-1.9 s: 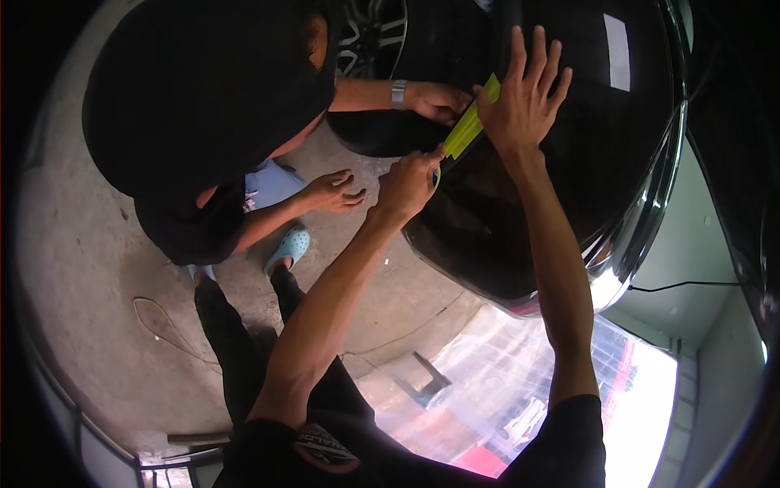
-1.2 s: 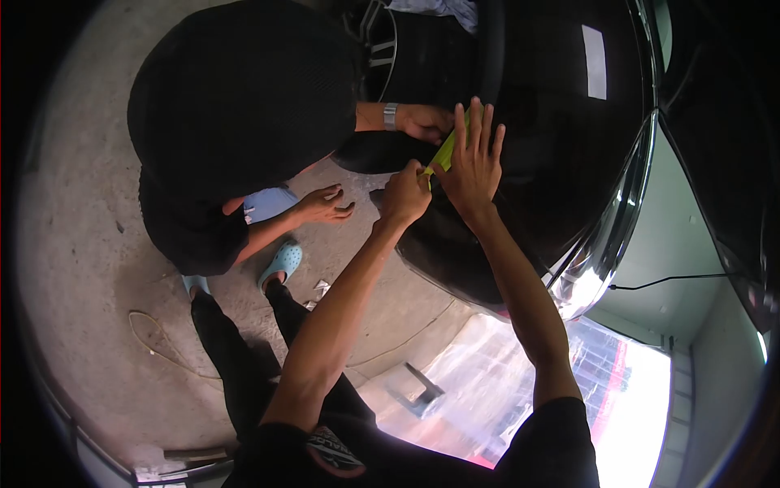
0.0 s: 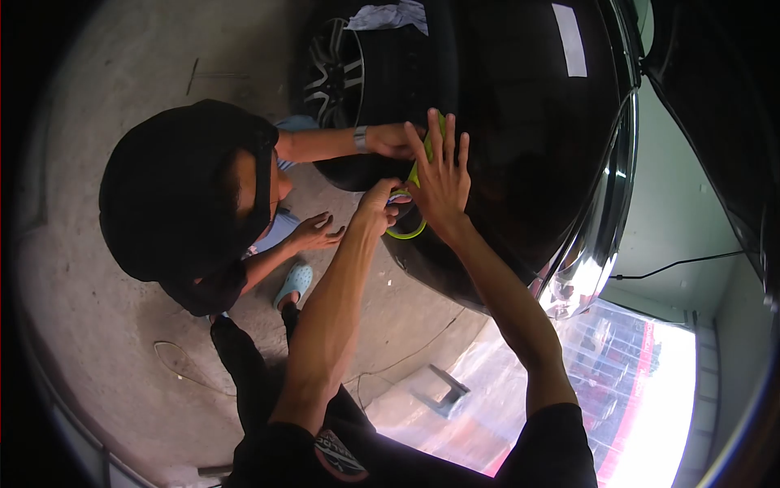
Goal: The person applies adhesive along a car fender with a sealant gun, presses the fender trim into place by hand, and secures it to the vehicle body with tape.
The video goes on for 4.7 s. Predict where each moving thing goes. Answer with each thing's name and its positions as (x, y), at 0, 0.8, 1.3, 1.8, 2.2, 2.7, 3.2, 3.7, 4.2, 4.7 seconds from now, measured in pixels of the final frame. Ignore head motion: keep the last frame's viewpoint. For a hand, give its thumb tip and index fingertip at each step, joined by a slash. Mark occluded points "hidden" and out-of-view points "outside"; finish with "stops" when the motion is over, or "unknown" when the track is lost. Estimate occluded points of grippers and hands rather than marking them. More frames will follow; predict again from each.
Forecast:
roll of yellow-green masking tape: (405, 216) (320, 369) (268, 387) (195, 404) (258, 439) (268, 468) (308, 475) (372, 460) (418, 339) (403, 263)
left hand: (401, 181)/(403, 186) (323, 346)/(323, 349) (258, 362)/(261, 366) (194, 377)/(196, 380) (266, 432)/(269, 416) (278, 478)/(279, 455) outside/(309, 466) (377, 464)/(378, 444) (409, 350)/(409, 330) (405, 266)/(418, 236)
right hand: (406, 181)/(409, 124) (418, 223)/(417, 163) (440, 164)/(449, 115) (302, 412)/(306, 395) (279, 433)/(276, 417) (276, 462)/(275, 449) (319, 471)/(319, 462) (414, 443)/(419, 436) (458, 277)/(460, 275) (461, 186)/(465, 181)

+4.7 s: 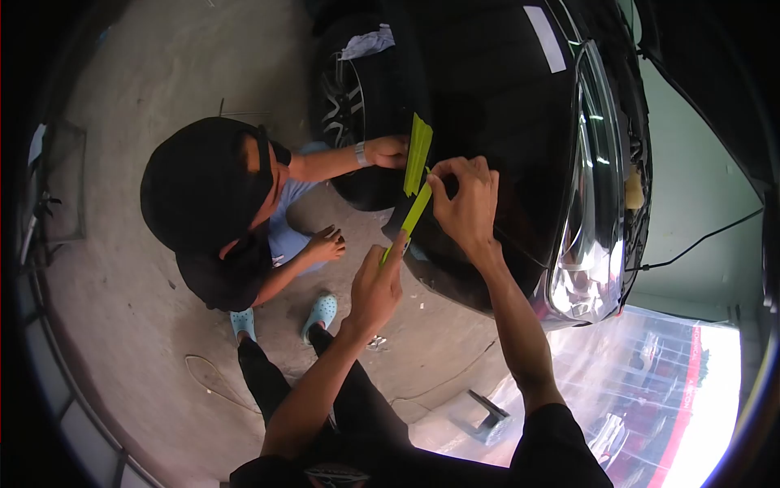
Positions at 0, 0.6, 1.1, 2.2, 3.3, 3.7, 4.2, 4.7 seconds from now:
roll of yellow-green masking tape: (389, 257) (398, 195) (403, 193) (399, 213) (416, 230) (411, 256) (379, 296) (388, 274)
left hand: (397, 263)/(403, 232) (408, 204)/(410, 175) (410, 207)/(413, 172) (402, 218)/(402, 196) (408, 194)/(414, 200) (398, 231)/(395, 242) (373, 267)/(382, 267) (395, 272)/(378, 241)
right hand: (434, 177)/(438, 172) (425, 124)/(428, 120) (417, 149)/(417, 107) (415, 165)/(407, 108) (407, 195)/(387, 142) (407, 188)/(386, 145) (380, 274)/(387, 275) (399, 243)/(401, 240)

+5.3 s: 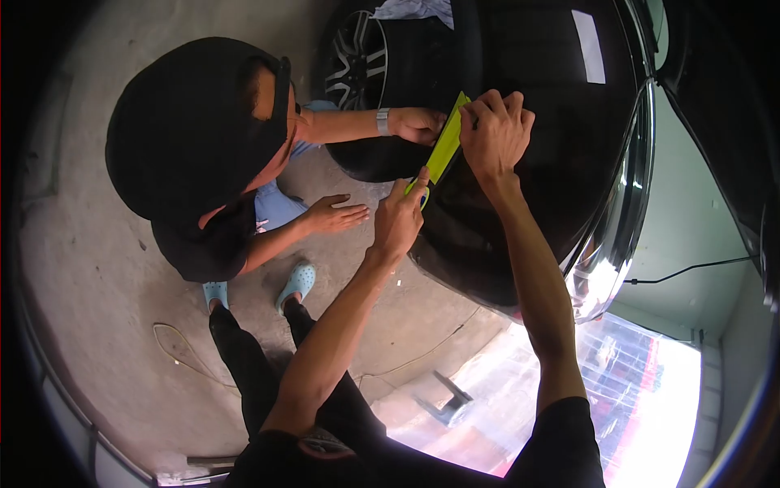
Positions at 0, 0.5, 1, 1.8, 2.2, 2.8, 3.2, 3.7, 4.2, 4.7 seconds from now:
roll of yellow-green masking tape: (417, 193) (422, 184) (426, 181) (425, 183) (428, 207) (274, 374) (126, 382) (104, 383) (85, 383) (77, 368)
left hand: (420, 197)/(429, 167) (425, 193)/(434, 165) (427, 192)/(433, 164) (425, 177)/(423, 178) (428, 170)/(430, 176) (274, 347)/(276, 350) (130, 362)/(127, 363) (138, 374)/(132, 365) (98, 379)/(96, 372) (79, 357)/(82, 356)
right hand: (465, 111)/(472, 110) (472, 102)/(486, 86) (455, 102)/(479, 63) (428, 166)/(439, 107) (430, 170)/(430, 115) (378, 314)/(397, 262) (307, 402)/(307, 403) (266, 424)/(264, 416) (203, 445)/(203, 443) (196, 416)/(198, 402)

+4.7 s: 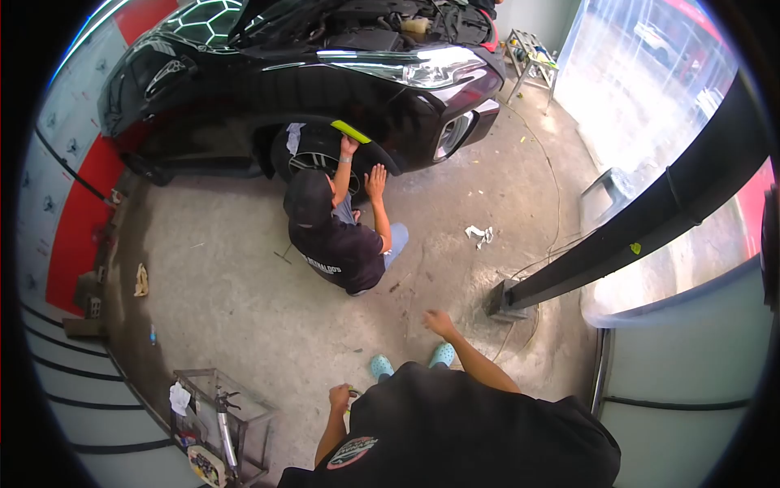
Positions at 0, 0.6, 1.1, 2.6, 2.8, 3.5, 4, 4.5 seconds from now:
roll of yellow-green masking tape: (351, 399) (354, 388) (358, 382) hidden hidden hidden (344, 426) (239, 462)
left hand: (346, 384)/(351, 387) (349, 377)/(353, 380) (354, 372)/(358, 378) (361, 379)/(358, 375) (366, 373)/(361, 368) (369, 384)/(366, 383) (343, 423)/(346, 428) (241, 466)/(242, 467)
right hand: (424, 315)/(425, 316) (465, 372)/(469, 376) (446, 345)/(445, 348) (454, 358)/(451, 362) (460, 356)/(459, 359) (477, 334)/(472, 335) (461, 343)/(459, 344) (378, 366)/(382, 364)

